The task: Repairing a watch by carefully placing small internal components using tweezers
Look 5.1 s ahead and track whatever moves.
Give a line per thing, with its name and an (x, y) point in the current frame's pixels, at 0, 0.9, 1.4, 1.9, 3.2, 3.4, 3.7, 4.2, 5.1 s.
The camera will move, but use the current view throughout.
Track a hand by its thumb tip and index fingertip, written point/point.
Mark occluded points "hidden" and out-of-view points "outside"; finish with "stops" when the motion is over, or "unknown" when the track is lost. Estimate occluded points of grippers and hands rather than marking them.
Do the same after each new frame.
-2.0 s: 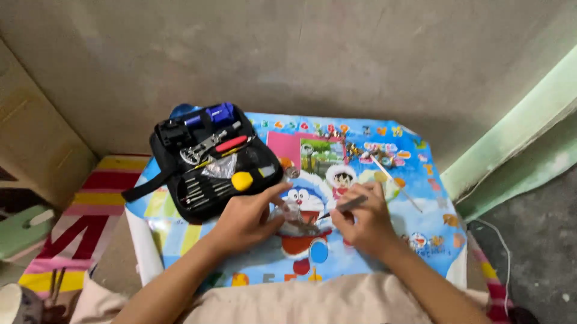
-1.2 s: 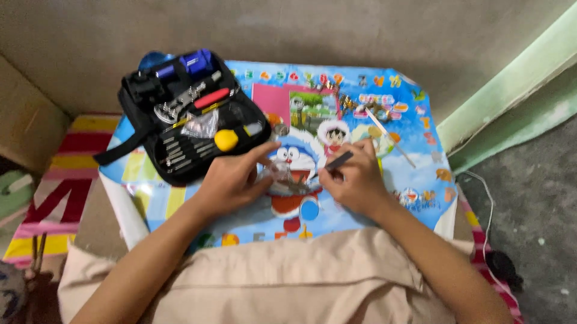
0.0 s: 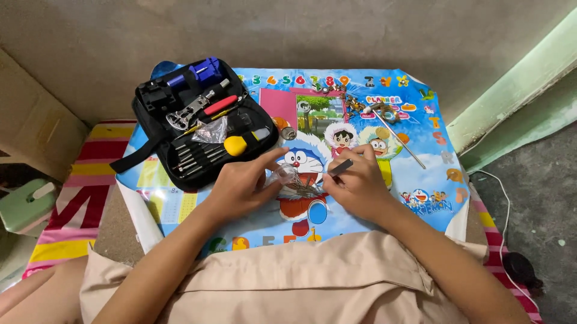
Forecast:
metal tweezers: (336, 171) (338, 177) (323, 185) (334, 178) (338, 176) (338, 176) (342, 174) (352, 170) (349, 173)
left hand: (277, 181)/(286, 147) (279, 187)/(290, 150) (282, 188)/(292, 152) (281, 186)/(293, 154) (282, 188)/(291, 150) (282, 188)/(291, 151) (282, 188)/(292, 151) (284, 188)/(293, 152) (286, 190)/(296, 154)
right hand: (322, 174)/(334, 185) (320, 174)/(321, 183) (305, 186)/(309, 193) (314, 179)/(323, 190) (324, 176)/(337, 187) (324, 176)/(338, 188) (327, 175)/(339, 185) (335, 169)/(344, 183) (330, 173)/(336, 193)

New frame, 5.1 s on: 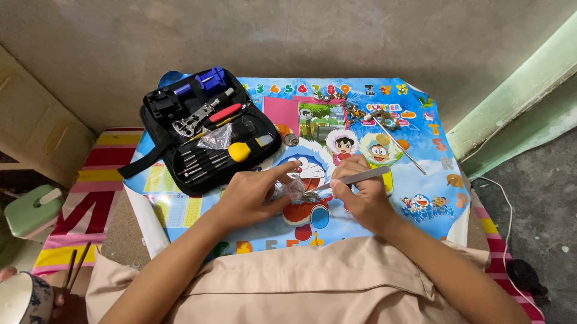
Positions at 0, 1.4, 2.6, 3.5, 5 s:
metal tweezers: (350, 179) (343, 182) (338, 189) (331, 194) (331, 193)
right hand: (331, 180)/(337, 199) (319, 184)/(328, 198) (316, 186)/(326, 200) (312, 192)/(323, 202) (311, 192)/(322, 201)

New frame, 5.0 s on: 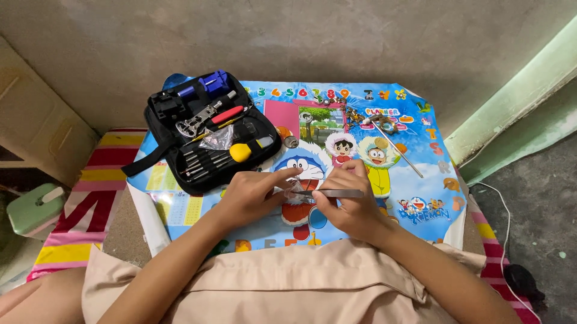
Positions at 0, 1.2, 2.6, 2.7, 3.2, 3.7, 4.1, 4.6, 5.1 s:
metal tweezers: (330, 193) (318, 198) (340, 183) (341, 181) (343, 167) (340, 177) (332, 183) (328, 188) (328, 188)
right hand: (311, 192)/(321, 201) (302, 197)/(310, 209) (322, 182)/(333, 196) (324, 181)/(334, 195) (335, 168)/(339, 183) (327, 176)/(338, 191) (319, 180)/(331, 194) (316, 186)/(325, 197) (317, 186)/(327, 198)

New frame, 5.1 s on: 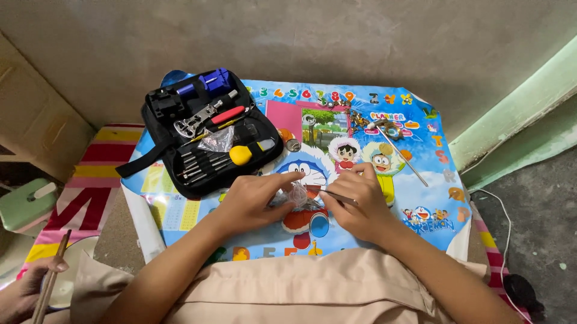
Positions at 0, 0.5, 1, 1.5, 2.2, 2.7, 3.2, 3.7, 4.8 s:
metal tweezers: (332, 194) (336, 193) (333, 193) (336, 192) (340, 219) (331, 216) (325, 215) (323, 213) (330, 192)
left hand: (292, 202)/(303, 173) (291, 201)/(303, 174) (289, 201)/(303, 176) (290, 201)/(304, 176) (290, 201)/(300, 172) (289, 202)/(300, 174) (289, 204)/(304, 180) (293, 205)/(310, 186) (283, 191)/(285, 160)
right hand: (320, 192)/(330, 205) (324, 189)/(336, 205) (318, 192)/(329, 203) (323, 188)/(331, 202) (322, 210)/(336, 223) (316, 213)/(328, 222) (310, 213)/(321, 221) (307, 211)/(321, 220) (320, 192)/(333, 204)

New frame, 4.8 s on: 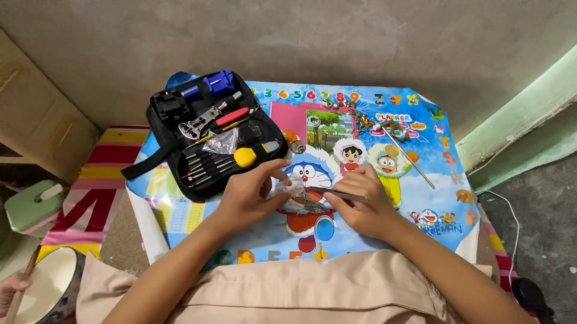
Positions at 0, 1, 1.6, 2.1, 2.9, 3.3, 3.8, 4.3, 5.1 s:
metal tweezers: (335, 193) (336, 190) (344, 189) (351, 194) (343, 205) (339, 207) (339, 208) (350, 200) (354, 187)
left hand: (287, 193)/(290, 162) (287, 194)/(291, 162) (287, 194)/(292, 163) (287, 194)/(293, 165) (292, 198)/(302, 175) (290, 195)/(302, 176) (293, 196)/(305, 173) (295, 202)/(301, 169) (290, 200)/(297, 166)
right hand: (325, 193)/(338, 206) (327, 190)/(334, 204) (331, 186)/(338, 202) (336, 190)/(339, 207) (324, 201)/(334, 213) (318, 206)/(332, 216) (320, 205)/(337, 214) (337, 197)/(359, 211) (342, 190)/(354, 203)

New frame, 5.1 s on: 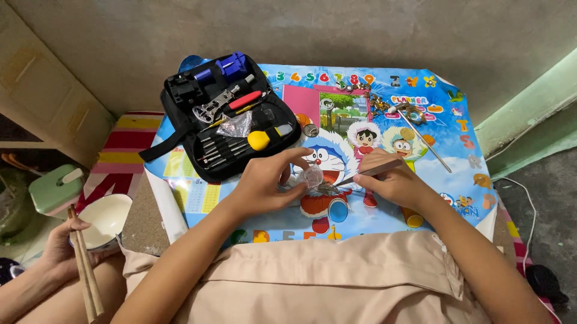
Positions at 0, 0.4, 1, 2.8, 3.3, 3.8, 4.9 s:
left hand: (304, 185)/(311, 151) (302, 181)/(308, 147) (297, 172)/(300, 141) (297, 174)/(301, 141) (297, 173)/(302, 142) (294, 169)/(293, 140) (293, 172)/(297, 142)

